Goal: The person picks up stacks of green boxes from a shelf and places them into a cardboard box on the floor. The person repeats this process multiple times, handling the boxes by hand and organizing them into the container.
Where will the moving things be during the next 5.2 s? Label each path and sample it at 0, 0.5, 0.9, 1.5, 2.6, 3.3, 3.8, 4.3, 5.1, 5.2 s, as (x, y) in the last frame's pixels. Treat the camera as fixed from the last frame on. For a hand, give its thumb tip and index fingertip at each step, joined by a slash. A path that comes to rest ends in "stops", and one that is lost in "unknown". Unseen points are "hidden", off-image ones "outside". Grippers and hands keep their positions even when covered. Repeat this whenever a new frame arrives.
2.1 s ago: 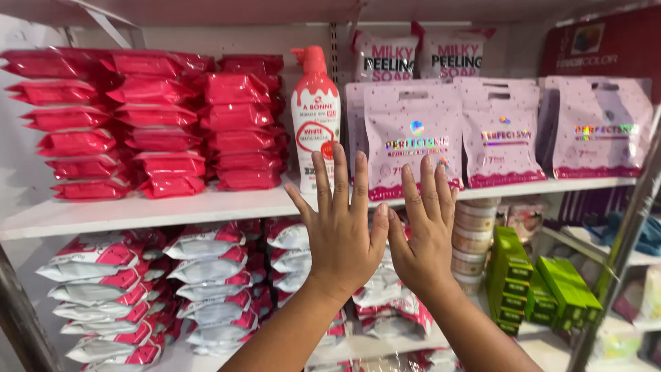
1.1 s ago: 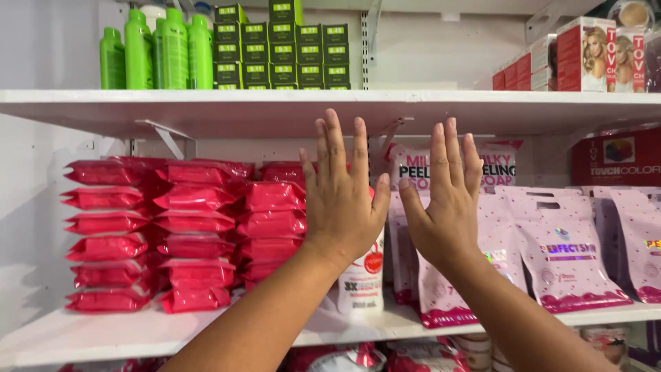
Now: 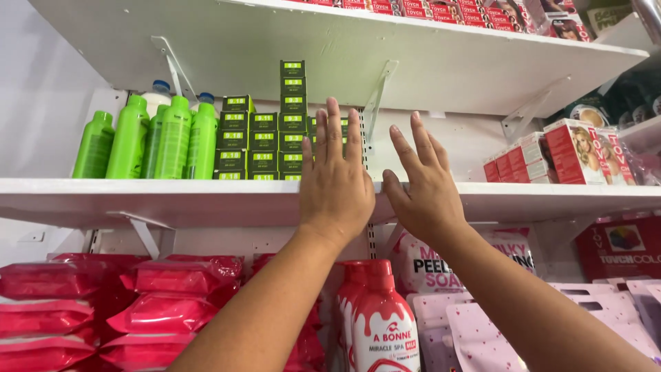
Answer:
stack of green 8.45 boxes: (353, 145) (353, 145) (353, 145) (353, 142) (350, 135) (352, 134) (358, 135) (367, 136) (404, 125) (404, 125)
left hand: (360, 166)/(349, 110) (352, 161)/(342, 102) (348, 166)/(333, 102) (348, 164)/(333, 103) (347, 152)/(325, 100) (349, 152)/(324, 98) (350, 153)/(325, 98) (355, 156)/(328, 102) (370, 150)/(339, 114) (375, 144)/(340, 111)
right hand: (388, 177)/(393, 130) (362, 157)/(366, 106) (353, 170)/(378, 123) (358, 170)/(374, 171) (348, 158)/(368, 158) (349, 162)/(368, 160) (353, 163)/(368, 162) (358, 164)/(387, 163) (406, 150)/(453, 103) (402, 151)/(450, 105)

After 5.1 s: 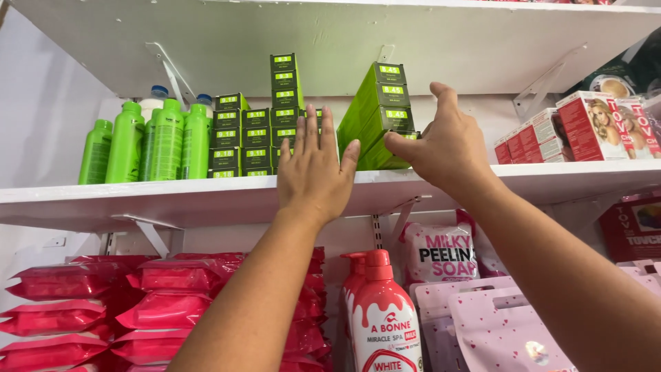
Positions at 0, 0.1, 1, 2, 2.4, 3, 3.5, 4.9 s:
stack of green 8.45 boxes: (382, 117) (381, 117) (384, 118) (401, 123) (424, 139) (547, 214) outside hidden
left hand: (355, 144)/(322, 107) (359, 137)/(322, 104) (374, 89)/(353, 77) (418, 135)/(378, 82) (457, 174)/(398, 107) (652, 361)/(531, 209) unknown
right hand: (392, 142)/(441, 88) (388, 143)/(438, 91) (411, 86)/(378, 77) (444, 119)/(420, 77) (461, 148)/(445, 86) (633, 316)/(566, 173) unknown

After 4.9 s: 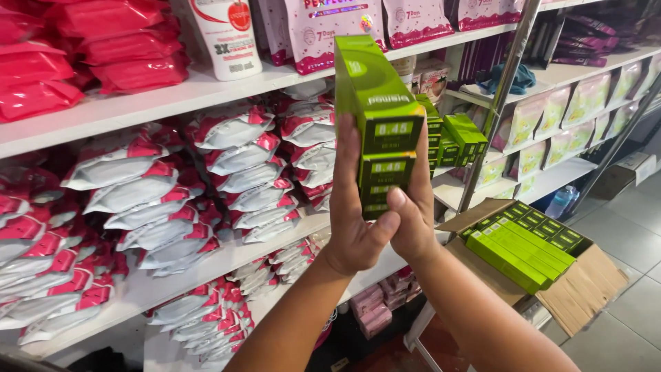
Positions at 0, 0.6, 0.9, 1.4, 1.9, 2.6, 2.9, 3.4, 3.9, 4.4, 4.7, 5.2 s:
stack of green 8.45 boxes: (380, 132) (433, 140) (442, 142) (418, 136) (397, 135) (389, 139) (381, 147) (373, 148) stops
left hand: (395, 212)/(353, 136) (446, 193)/(412, 138) (457, 192)/(423, 142) (430, 169)/(400, 129) (403, 157)/(382, 121) (399, 156)/(380, 131) (390, 163)/(371, 141) (383, 164)/(365, 145) (385, 169)/(369, 151) (389, 167)/(367, 148) (373, 154)/(363, 146) (379, 158)/(365, 148)
right hand: (393, 192)/(419, 120) (443, 182)/(459, 129) (451, 184)/(464, 138) (426, 166)/(437, 125) (401, 155)/(413, 123) (396, 157)/(402, 131) (388, 162)/(390, 139) (381, 163)/(383, 141) (385, 168)/(388, 149) (388, 167)/(388, 151) (391, 146)/(378, 142) (392, 150)/(381, 147)

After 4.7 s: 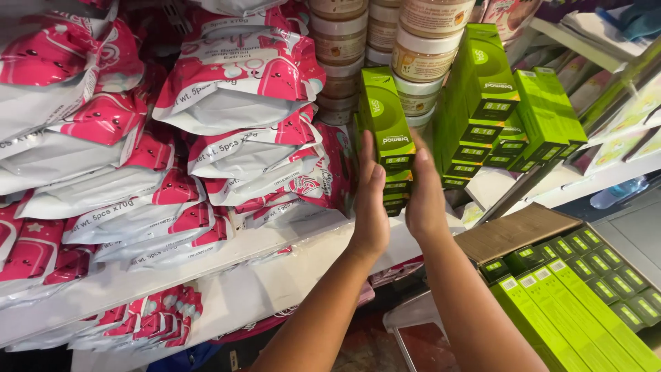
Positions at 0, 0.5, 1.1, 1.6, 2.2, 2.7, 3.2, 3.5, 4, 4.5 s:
stack of green 8.45 boxes: (388, 141) (383, 136) (363, 142) (363, 142) (363, 142) (363, 142) (363, 142) (363, 142) hidden hidden
left hand: (378, 167)/(367, 133) (389, 180)/(368, 142) (378, 193)/(356, 146) (334, 182)/(289, 103) unknown
right hand: (424, 150)/(401, 127) (424, 155)/(406, 137) (402, 178)/(419, 131) (355, 185)/(387, 97) (197, 126)/outside unknown

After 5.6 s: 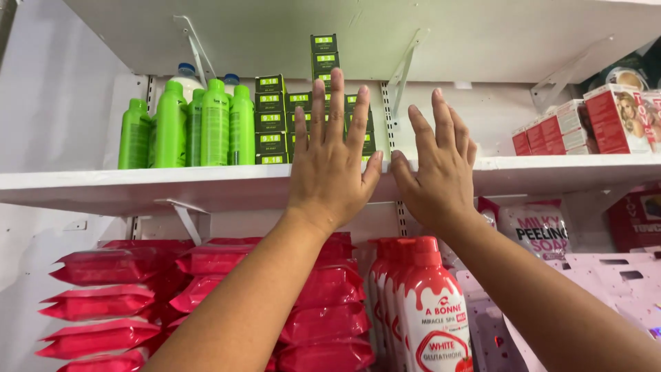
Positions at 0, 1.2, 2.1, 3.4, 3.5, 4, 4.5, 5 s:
stack of green 8.77 boxes: (362, 130) (366, 129) (380, 122) (399, 97) (397, 96) (413, 99) (419, 103) (433, 113)
left hand: (381, 155)/(362, 87) (353, 149)/(341, 81) (363, 147)/(346, 84) (370, 134)/(350, 74) (378, 125)/(352, 60) (401, 62)/(368, 57) (394, 54)/(370, 64) (422, 90)/(393, 72)
right hand: (398, 159)/(413, 111) (360, 165)/(380, 136) (370, 153)/(406, 133) (405, 128)/(458, 70) (412, 106)/(445, 79) (456, 48)/(417, 63) (449, 47)/(393, 70) (464, 89)/(430, 62)

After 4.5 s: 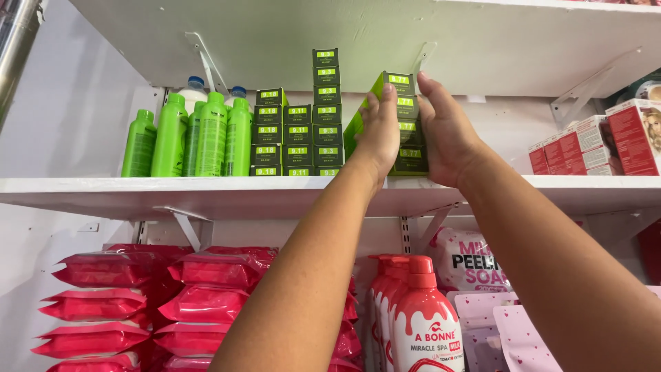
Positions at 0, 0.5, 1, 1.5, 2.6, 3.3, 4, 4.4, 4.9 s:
stack of green 8.77 boxes: (399, 125) (404, 137) (442, 143) (605, 200) hidden hidden hidden hidden outside
left hand: (374, 79)/(358, 85) (393, 116)/(375, 95) (447, 153)/(407, 98) outside/(558, 163) unknown
right hand: (424, 74)/(376, 92) (432, 116)/(405, 88) (462, 161)/(470, 96) outside/(630, 177) unknown

